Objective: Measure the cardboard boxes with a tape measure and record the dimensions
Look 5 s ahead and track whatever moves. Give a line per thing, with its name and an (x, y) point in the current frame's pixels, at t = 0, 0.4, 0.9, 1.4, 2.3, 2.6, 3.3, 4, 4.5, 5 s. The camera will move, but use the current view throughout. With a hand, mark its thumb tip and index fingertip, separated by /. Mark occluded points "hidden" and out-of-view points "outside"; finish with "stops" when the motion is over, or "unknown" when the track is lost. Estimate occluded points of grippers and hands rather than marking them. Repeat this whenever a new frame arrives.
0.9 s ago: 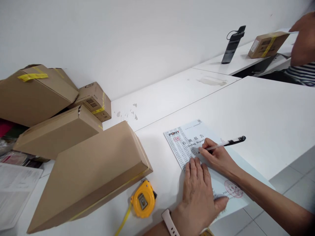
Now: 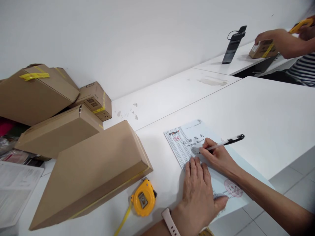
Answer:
black and clear pen: (222, 144) (223, 145) (223, 144) (223, 144) (208, 164) (192, 174) stops
yellow tape measure: (143, 199) (143, 199) (143, 199) (143, 199) (143, 199) (145, 198) outside (14, 199) (23, 194) (32, 190)
left hand: (230, 195)/(204, 162) (230, 195)/(204, 162) (230, 195)/(204, 163) (230, 195)/(204, 163) (189, 200)/(182, 182) (151, 207)/(138, 186) outside/(118, 206) (4, 189)/(24, 181) unknown
right hand: (199, 148)/(207, 153) (199, 147)/(207, 152) (200, 147)/(208, 152) (200, 147)/(207, 152) (205, 146)/(191, 143) (210, 142)/(199, 134) (142, 213)/(158, 212) (121, 135)/(135, 144) (124, 136)/(134, 145) (120, 137)/(134, 146)

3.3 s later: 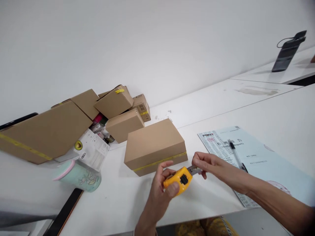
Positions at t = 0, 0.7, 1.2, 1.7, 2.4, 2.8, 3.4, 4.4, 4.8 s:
yellow tape measure: (178, 181) (113, 149) (116, 148) (118, 148) (150, 195) (164, 167) (178, 174) (128, 194) (132, 182)
plain cardboard box with yellow tape band: (156, 147) (156, 147) (156, 147) (156, 147) (156, 147) (156, 147) (156, 147) (162, 145) (165, 143)
left hand: (175, 179)/(170, 162) (112, 142)/(116, 142) unknown
right hand: (192, 158)/(199, 168) (170, 124)/(178, 132) (170, 126)/(175, 135) (169, 125)/(176, 135) (161, 114)/(168, 120) (153, 119)/(161, 122) (153, 124)/(164, 124) unknown

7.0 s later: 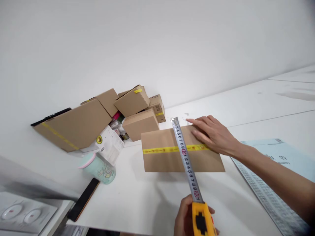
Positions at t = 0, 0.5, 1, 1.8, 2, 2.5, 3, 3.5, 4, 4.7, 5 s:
black and clear pen: (272, 173) (272, 173) (272, 173) outside outside outside outside outside stops
yellow tape measure: (203, 221) outside outside (209, 189) (203, 188) stops
plain cardboard box with yellow tape band: (182, 149) (175, 149) stops
right hand: (195, 131)/(186, 122) (258, 145)/(235, 136) (271, 218)/(254, 211) (306, 163)/(286, 160) (311, 160)/(309, 169) (276, 161)/(278, 169) (275, 165)/(288, 175) (275, 166)/(286, 176) (276, 167)/(288, 177) stops

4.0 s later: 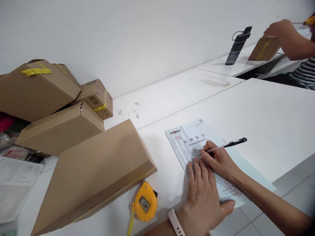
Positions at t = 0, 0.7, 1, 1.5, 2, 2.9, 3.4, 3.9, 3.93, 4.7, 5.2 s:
black and clear pen: (223, 147) (224, 147) (224, 146) (224, 146) (224, 146) (225, 145) (225, 145) (225, 145) (225, 145) (230, 145) (205, 169)
left hand: (236, 199)/(208, 162) (237, 199)/(208, 162) (236, 198)/(208, 161) (236, 199)/(208, 162) (236, 199)/(208, 162) (236, 199)/(208, 162) (236, 198)/(207, 161) (237, 199)/(208, 162) (237, 200)/(208, 162) (237, 200)/(208, 163) (193, 210)/(186, 196)
right hand: (199, 150)/(206, 156) (199, 149)/(206, 155) (200, 149)/(206, 155) (200, 149)/(206, 155) (200, 149)/(207, 154) (201, 149)/(207, 154) (201, 148)/(207, 153) (202, 148)/(207, 153) (202, 148)/(207, 153) (203, 146)/(208, 151) (210, 145)/(200, 136)

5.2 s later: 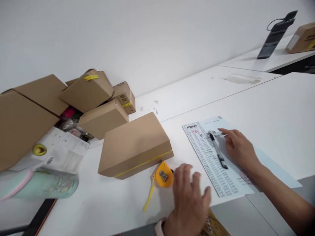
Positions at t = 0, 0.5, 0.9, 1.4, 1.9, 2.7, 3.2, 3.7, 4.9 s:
yellow tape measure: (163, 175) (176, 189) (112, 176) (83, 161) (89, 158) outside (142, 202) (159, 199) (94, 201)
plain cardboard box with yellow tape band: (135, 146) (135, 146) (135, 146) (135, 146) (135, 146) (135, 146) (135, 146) (135, 146) (145, 150)
left hand: (204, 185)/(198, 173) (182, 198)/(171, 173) (114, 183)/(114, 162) (80, 155)/(88, 154) (88, 154)/(95, 151) outside/(133, 197) (133, 191)/(154, 178) (148, 188)/(162, 175) (87, 204)/(93, 176)
right hand: (227, 138)/(217, 130) (191, 162)/(185, 168) (173, 124)/(178, 139) (154, 122)/(165, 130) (154, 124)/(160, 131) unknown

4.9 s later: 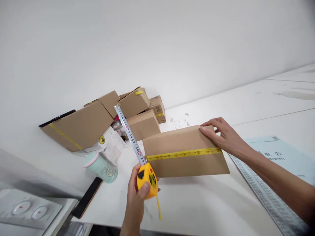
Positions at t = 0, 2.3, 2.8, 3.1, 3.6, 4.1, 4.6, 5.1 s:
black and clear pen: (273, 168) (273, 168) (273, 168) (284, 170) outside outside (311, 148) (310, 150)
yellow tape measure: (148, 181) hidden (252, 235) (226, 195) (214, 181) stops
plain cardboard box with yellow tape band: (185, 153) (174, 149) stops
right hand: (201, 127)/(201, 128) (284, 147)/(254, 139) (284, 197)/(266, 187) (263, 162)/(268, 162) (296, 158)/(298, 160) (272, 157)/(280, 167) (271, 161)/(290, 172) (270, 162)/(288, 174)

